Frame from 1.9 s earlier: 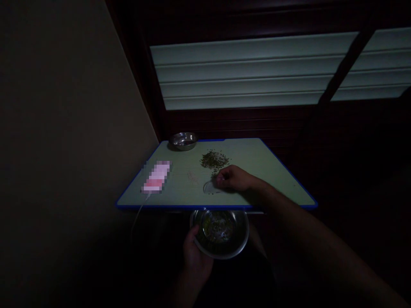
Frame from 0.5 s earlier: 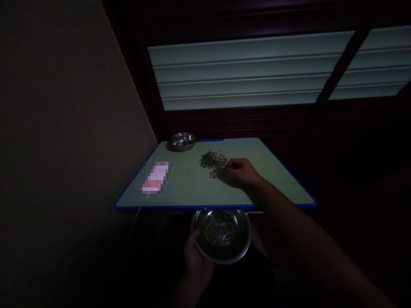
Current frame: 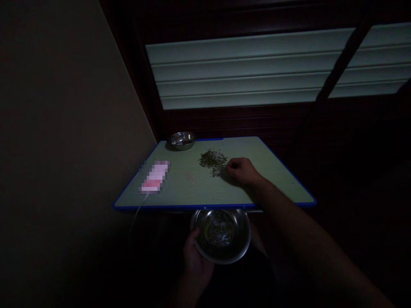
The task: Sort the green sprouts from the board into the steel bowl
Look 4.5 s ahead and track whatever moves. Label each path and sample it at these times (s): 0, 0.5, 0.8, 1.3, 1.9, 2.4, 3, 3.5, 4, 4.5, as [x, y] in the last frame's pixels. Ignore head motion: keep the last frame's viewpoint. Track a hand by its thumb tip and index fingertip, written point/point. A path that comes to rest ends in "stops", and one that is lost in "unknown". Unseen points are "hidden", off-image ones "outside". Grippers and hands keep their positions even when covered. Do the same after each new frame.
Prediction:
clear plastic spoon: [223, 170] [220, 171] [219, 171] [215, 173] [215, 174] [214, 175] [216, 175] [215, 176] [217, 174] [212, 176]
right hand: [226, 169]/[228, 172] [224, 170]/[227, 173] [223, 169]/[225, 172] [221, 171]/[225, 174] [222, 172]/[226, 174] [222, 173]/[225, 175] [224, 174]/[227, 175] [223, 175]/[226, 176] [223, 173]/[227, 174] [219, 174]/[223, 176]

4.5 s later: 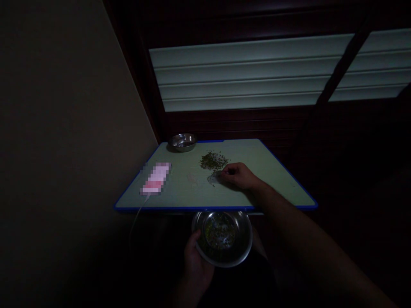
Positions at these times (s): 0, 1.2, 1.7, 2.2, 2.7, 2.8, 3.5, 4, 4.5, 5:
clear plastic spoon: [213, 178] [217, 173] [215, 174] [217, 175] [216, 175] [215, 175] [216, 175] [214, 176] [209, 178] [208, 187]
right hand: [220, 176]/[224, 178] [226, 172]/[229, 175] [223, 172]/[226, 175] [223, 174]/[225, 176] [223, 174]/[225, 176] [222, 174]/[225, 176] [222, 175]/[225, 177] [220, 175]/[223, 177] [216, 178]/[214, 177] [215, 187]/[211, 183]

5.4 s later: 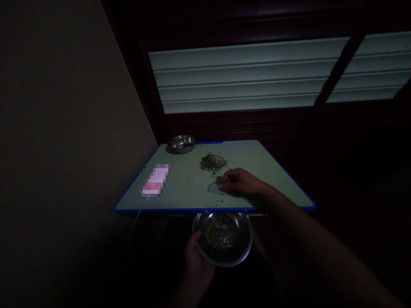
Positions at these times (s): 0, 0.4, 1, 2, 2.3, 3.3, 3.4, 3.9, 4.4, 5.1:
clear plastic spoon: [215, 187] [214, 192] [211, 202] [228, 171] [223, 173] [226, 174] [224, 176] [222, 176] stops
right hand: [222, 190]/[222, 186] [223, 196]/[226, 193] [221, 205]/[221, 201] [231, 170]/[233, 172] [226, 173]/[227, 175] [229, 174]/[232, 175] [227, 176]/[231, 177] [225, 176]/[229, 177] stops

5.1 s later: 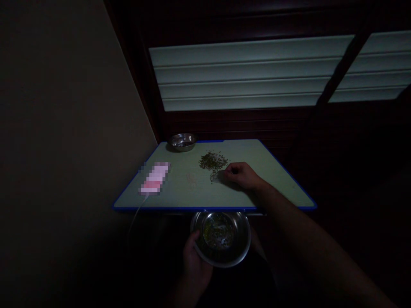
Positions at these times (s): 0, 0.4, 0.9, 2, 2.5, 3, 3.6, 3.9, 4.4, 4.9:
clear plastic spoon: [219, 175] [214, 177] [214, 178] [227, 173] [219, 181] [216, 176] [214, 184] [219, 173] [219, 173] [222, 174]
right hand: [223, 176]/[227, 178] [222, 176]/[223, 177] [221, 177]/[221, 178] [232, 171]/[233, 173] [227, 180]/[230, 180] [225, 175]/[224, 176] [221, 182]/[221, 181] [226, 171]/[228, 173] stops

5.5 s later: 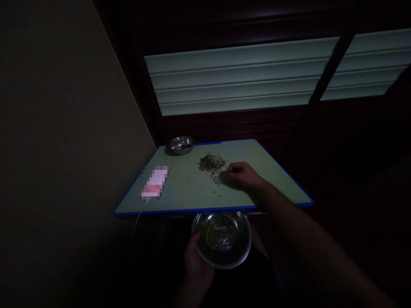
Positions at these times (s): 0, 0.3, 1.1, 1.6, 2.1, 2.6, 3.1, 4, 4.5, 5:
clear plastic spoon: [221, 176] [222, 175] [216, 181] [224, 173] [220, 174] [219, 176] [215, 181] [219, 185] [213, 191] [209, 200]
right hand: [226, 175]/[228, 177] [226, 173]/[228, 176] [223, 180]/[224, 180] [227, 173]/[230, 175] [225, 173]/[227, 176] [225, 174]/[227, 176] [221, 181]/[223, 180] [227, 187]/[228, 184] [220, 195]/[223, 192] [220, 202]/[220, 198]

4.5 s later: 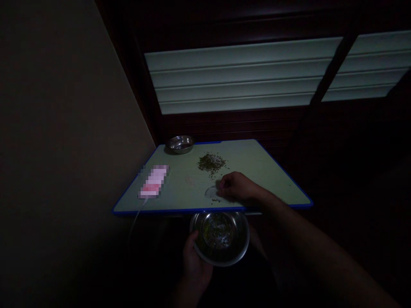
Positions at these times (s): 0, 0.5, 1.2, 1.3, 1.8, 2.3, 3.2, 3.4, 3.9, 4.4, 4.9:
clear plastic spoon: [212, 191] [208, 200] [221, 172] [222, 174] [221, 173] [220, 172] [216, 175] [215, 176] [218, 176] [214, 181] [212, 196]
right hand: [219, 195]/[222, 192] [219, 202]/[219, 198] [225, 171]/[227, 173] [225, 173]/[228, 174] [225, 173]/[227, 174] [225, 171]/[226, 172] [222, 174]/[222, 175] [222, 174]/[223, 175] [222, 176]/[224, 176] [220, 180]/[222, 179] [219, 197]/[219, 194]

